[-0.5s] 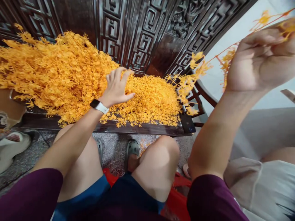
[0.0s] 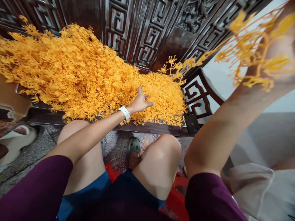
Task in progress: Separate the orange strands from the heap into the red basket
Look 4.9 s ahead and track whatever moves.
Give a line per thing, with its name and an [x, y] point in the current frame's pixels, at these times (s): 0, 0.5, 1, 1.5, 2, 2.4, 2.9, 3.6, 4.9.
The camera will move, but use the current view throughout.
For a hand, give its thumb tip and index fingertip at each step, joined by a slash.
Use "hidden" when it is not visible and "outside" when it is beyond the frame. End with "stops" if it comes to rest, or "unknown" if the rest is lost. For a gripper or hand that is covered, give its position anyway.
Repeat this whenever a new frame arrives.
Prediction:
orange plastic flower strand: [196, 62] [164, 69] [142, 86] [147, 88] [147, 85] [151, 90] [146, 85] [131, 84] [149, 93]
left hand: [155, 102]/[145, 84] [103, 54]/[100, 44] [131, 87]/[137, 71] [147, 88]/[142, 90] [142, 85]/[133, 87] [151, 94]/[150, 93] [144, 82]/[142, 85] [135, 74]/[129, 78] [147, 92]/[145, 96]

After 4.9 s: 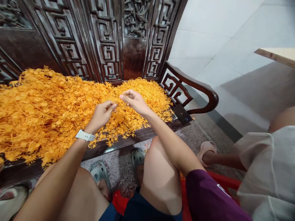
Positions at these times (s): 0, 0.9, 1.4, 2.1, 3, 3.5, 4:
orange plastic flower strand: [118, 106] [105, 108] [111, 105] [112, 110] [106, 109] stops
left hand: [117, 105]/[117, 108] [106, 96]/[105, 97] [110, 97]/[109, 97] [112, 106]/[109, 107] [105, 95]/[103, 100] [103, 95]/[102, 99] [106, 95]/[104, 102]
right hand: [120, 96]/[123, 97] [117, 98]/[120, 101] [116, 92]/[118, 96] [108, 106]/[113, 109] [128, 87]/[127, 92] [107, 98]/[112, 101] [106, 102]/[111, 105]

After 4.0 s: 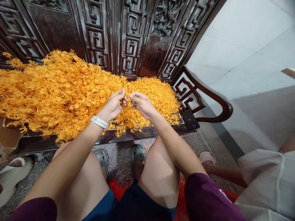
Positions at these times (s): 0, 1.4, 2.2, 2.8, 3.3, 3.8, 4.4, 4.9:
orange plastic flower strand: [126, 100] [128, 99] [132, 99] [134, 99] [123, 94] [121, 91] [130, 98] [126, 97]
left hand: [127, 88]/[124, 94] [125, 88]/[125, 90] [133, 93]/[133, 96] [135, 99]/[131, 102] [123, 87]/[122, 89] [118, 85]/[119, 86] [132, 90]/[132, 97] [127, 93]/[127, 94]
right hand: [128, 95]/[131, 99] [136, 92]/[136, 95] [133, 94]/[134, 94] [135, 97]/[142, 95] [155, 79]/[151, 83] [138, 91]/[138, 93] [135, 90]/[137, 92] [127, 103]/[128, 104]

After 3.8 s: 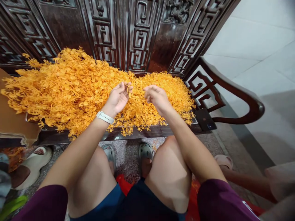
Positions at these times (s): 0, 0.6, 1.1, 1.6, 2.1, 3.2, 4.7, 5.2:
orange plastic flower strand: [128, 89] [138, 96] [133, 95] [118, 91] [129, 95] [130, 94] [124, 92] [119, 89]
left hand: [125, 82]/[126, 84] [139, 88]/[139, 94] [135, 91]/[134, 92] [117, 80]/[120, 82] [129, 84]/[132, 85] [129, 87]/[128, 85] [129, 81]/[129, 86] [118, 73]/[123, 82]
right hand: [146, 88]/[146, 91] [143, 88]/[146, 90] [134, 102]/[135, 102] [129, 121]/[123, 119] [143, 90]/[144, 91] [131, 99]/[136, 102] [125, 95]/[132, 100] [148, 74]/[142, 87]

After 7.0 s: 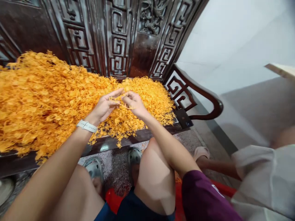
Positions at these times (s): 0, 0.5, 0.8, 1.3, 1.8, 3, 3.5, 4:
orange plastic flower strand: [120, 103] [104, 100] [96, 94] [97, 95] [91, 93] [86, 89] [100, 103] [118, 105]
left hand: [122, 101]/[124, 89] [113, 92]/[108, 88] [105, 85]/[100, 83] [106, 86]/[104, 86] [99, 82]/[97, 82] [92, 81]/[91, 79] [110, 92]/[109, 89] [122, 102]/[124, 94]
right hand: [121, 95]/[125, 99] [107, 118]/[111, 119] [123, 103]/[117, 105] [112, 155]/[110, 152] [128, 121]/[130, 123] [132, 117]/[134, 118] [132, 104]/[134, 101] [125, 94]/[127, 99]

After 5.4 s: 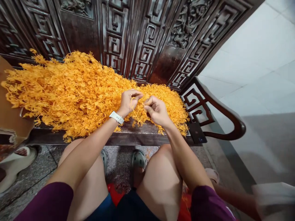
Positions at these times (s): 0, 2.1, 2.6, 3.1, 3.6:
orange plastic flower strand: [137, 107] [129, 117] [130, 111] [129, 96] [137, 103]
left hand: [138, 94]/[139, 95] [142, 112]/[138, 107] [146, 113]/[139, 112] [132, 87]/[131, 88] [139, 91]/[137, 89]
right hand: [141, 110]/[145, 111] [134, 108]/[137, 108] [146, 104]/[148, 112] [169, 88]/[156, 95] [141, 98]/[144, 101]

